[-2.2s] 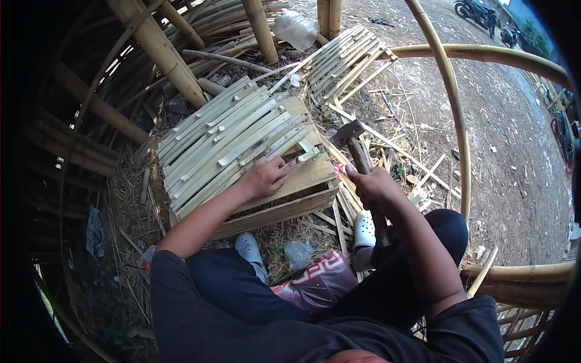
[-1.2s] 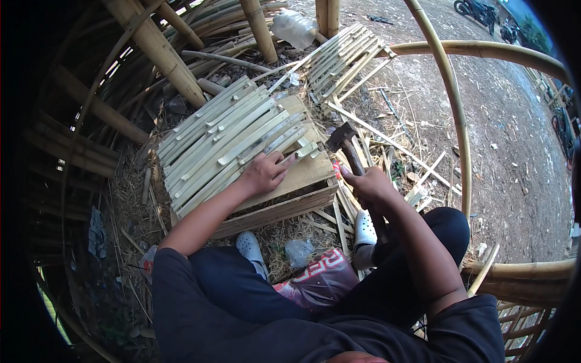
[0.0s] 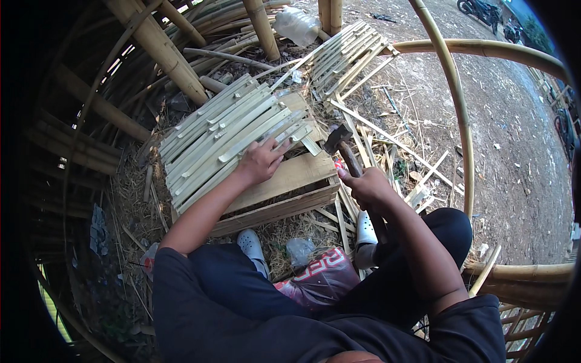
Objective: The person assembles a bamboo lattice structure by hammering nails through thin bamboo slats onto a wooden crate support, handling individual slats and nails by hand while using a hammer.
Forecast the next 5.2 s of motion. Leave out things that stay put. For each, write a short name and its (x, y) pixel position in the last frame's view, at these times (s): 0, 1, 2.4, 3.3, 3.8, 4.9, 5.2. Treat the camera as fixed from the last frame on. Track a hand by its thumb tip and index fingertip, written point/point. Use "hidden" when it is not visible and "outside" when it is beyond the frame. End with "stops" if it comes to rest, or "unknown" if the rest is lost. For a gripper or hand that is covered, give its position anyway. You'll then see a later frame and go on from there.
hammer with wooden handle: (351, 162) (334, 166) (335, 150) (350, 150) (358, 149) (352, 152) (357, 152)
thin bamboo slat: (248, 166) (243, 179) (242, 179) (244, 178) (244, 180) (246, 178) (248, 175)
left hand: (279, 158)/(288, 143) (234, 169)/(235, 162) (212, 212)/(206, 201) (215, 218)/(210, 206) (224, 211)/(223, 187) (257, 172)/(261, 150) (281, 165)/(288, 139)
right hand: (339, 172)/(358, 196) (320, 175)/(340, 191) (320, 159)/(341, 175) (336, 160)/(353, 178) (344, 157)/(358, 174) (338, 162)/(357, 179) (342, 163)/(359, 181)

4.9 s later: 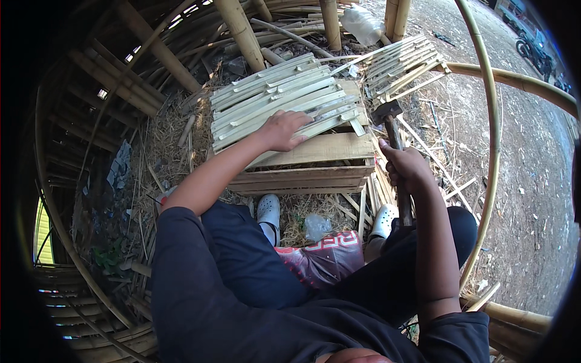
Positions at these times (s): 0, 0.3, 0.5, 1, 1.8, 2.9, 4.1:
hammer with wooden handle: (394, 136) (398, 138) (401, 139) (401, 144) (390, 134) (388, 137) (381, 125)
left hand: (304, 137)/(312, 119) (326, 138)/(338, 117) (325, 136)/(339, 121) (323, 139)/(337, 125) (327, 134)/(337, 117) (329, 138)/(337, 120) (329, 137)/(320, 131)
right hand: (380, 141)/(392, 161) (383, 144)/(394, 164) (387, 147)/(398, 167) (388, 151)/(398, 173) (378, 143)/(389, 161) (375, 145)/(385, 165) (370, 130)/(381, 150)

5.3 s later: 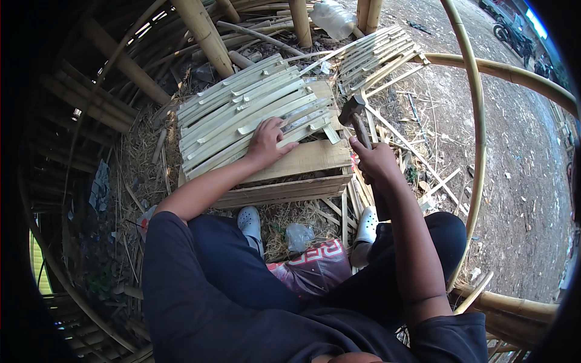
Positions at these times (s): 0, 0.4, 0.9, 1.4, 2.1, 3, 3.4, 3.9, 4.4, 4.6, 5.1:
hammer with wooden handle: (361, 133) (360, 134) (353, 135) (335, 134) (332, 133) (356, 127) (341, 130) stops
thin bamboo slat: (264, 151) (269, 151) (261, 157) (253, 167) (253, 167) (265, 153) stops
left hand: (293, 145)/(279, 140) (302, 144)/(286, 138) (276, 168)/(291, 156) (262, 179)/(271, 159) (261, 179)/(269, 162) (287, 157)/(296, 133) (289, 154)/(297, 134) (289, 154)/(297, 133) (291, 155)/(304, 136) (293, 153)/(308, 135) (296, 148)/(303, 128)
right hand: (350, 139)/(363, 162) (348, 142)/(361, 162) (343, 143)/(357, 163) (331, 144)/(348, 160) (327, 142)/(344, 160) (344, 134)/(357, 154) (336, 139)/(351, 152) stops

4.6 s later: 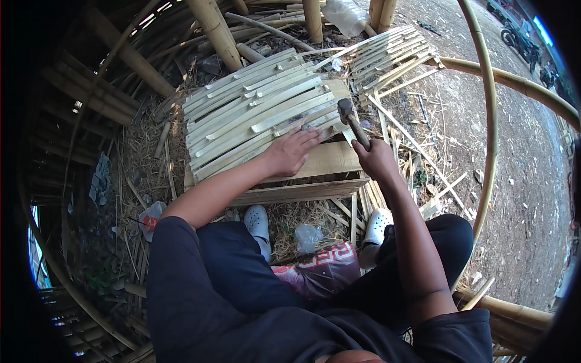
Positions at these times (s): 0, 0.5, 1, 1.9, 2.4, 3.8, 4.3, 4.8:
hammer with wooden handle: (359, 132) (357, 132) (358, 132) (371, 134) (371, 135) (361, 133) stops
thin bamboo slat: (276, 152) (274, 152) (274, 152) (276, 157) (284, 165) (279, 172) (271, 177) (273, 169)
left hand: (306, 154)/(323, 136) (309, 149)/(317, 128) (309, 148)/(318, 127) (307, 156)/(321, 139) (308, 163)/(323, 150) (305, 157)/(319, 143) (279, 184)/(292, 158) (274, 178)/(290, 156)
right hand: (353, 144)/(366, 156) (352, 144)/(365, 157) (353, 142)/(366, 156) (364, 142)/(377, 159) (365, 143)/(377, 160) (356, 142)/(368, 162) stops

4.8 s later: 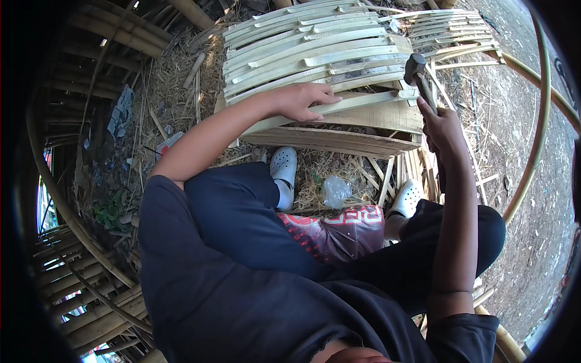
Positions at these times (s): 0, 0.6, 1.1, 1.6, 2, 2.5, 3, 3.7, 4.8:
hammer with wooden handle: (427, 93) (443, 98) (443, 100) (440, 99) (439, 100) (443, 104) (446, 110) (446, 115) (440, 112)
thin bamboo slat: (322, 109) (325, 109) (327, 104) (327, 106) (328, 106) (332, 104) (341, 105) (335, 103) (336, 105)
left hand: (321, 119)/(343, 100) (319, 122)/(340, 101) (320, 113)/(343, 94) (315, 117)/(340, 97) (322, 116)/(341, 96) (355, 104)/(362, 85) (367, 109)/(381, 96) (363, 103)/(375, 92) (365, 107)/(376, 95)
right hand: (418, 99)/(426, 127) (433, 102)/(441, 128) (433, 105)/(437, 132) (431, 106)/(436, 132) (430, 106)/(436, 133) (433, 108)/(439, 135) (439, 117)/(439, 139) (438, 119)/(441, 147) (433, 119)/(437, 143)

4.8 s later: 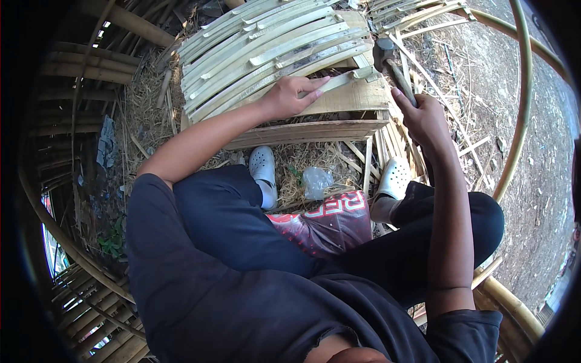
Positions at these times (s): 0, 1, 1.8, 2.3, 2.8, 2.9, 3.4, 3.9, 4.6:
hammer with wooden handle: (402, 83) (390, 83) (393, 90) (398, 78) (390, 91) (393, 84) (394, 85) (395, 90) (390, 90)
right hand: (394, 91)/(405, 116) (382, 94)/(397, 111) (385, 99)/(399, 117) (391, 89)/(403, 111) (385, 97)/(399, 117) (386, 94)/(399, 114) (383, 96)/(396, 114) (389, 98)/(402, 119) (382, 100)/(397, 118)

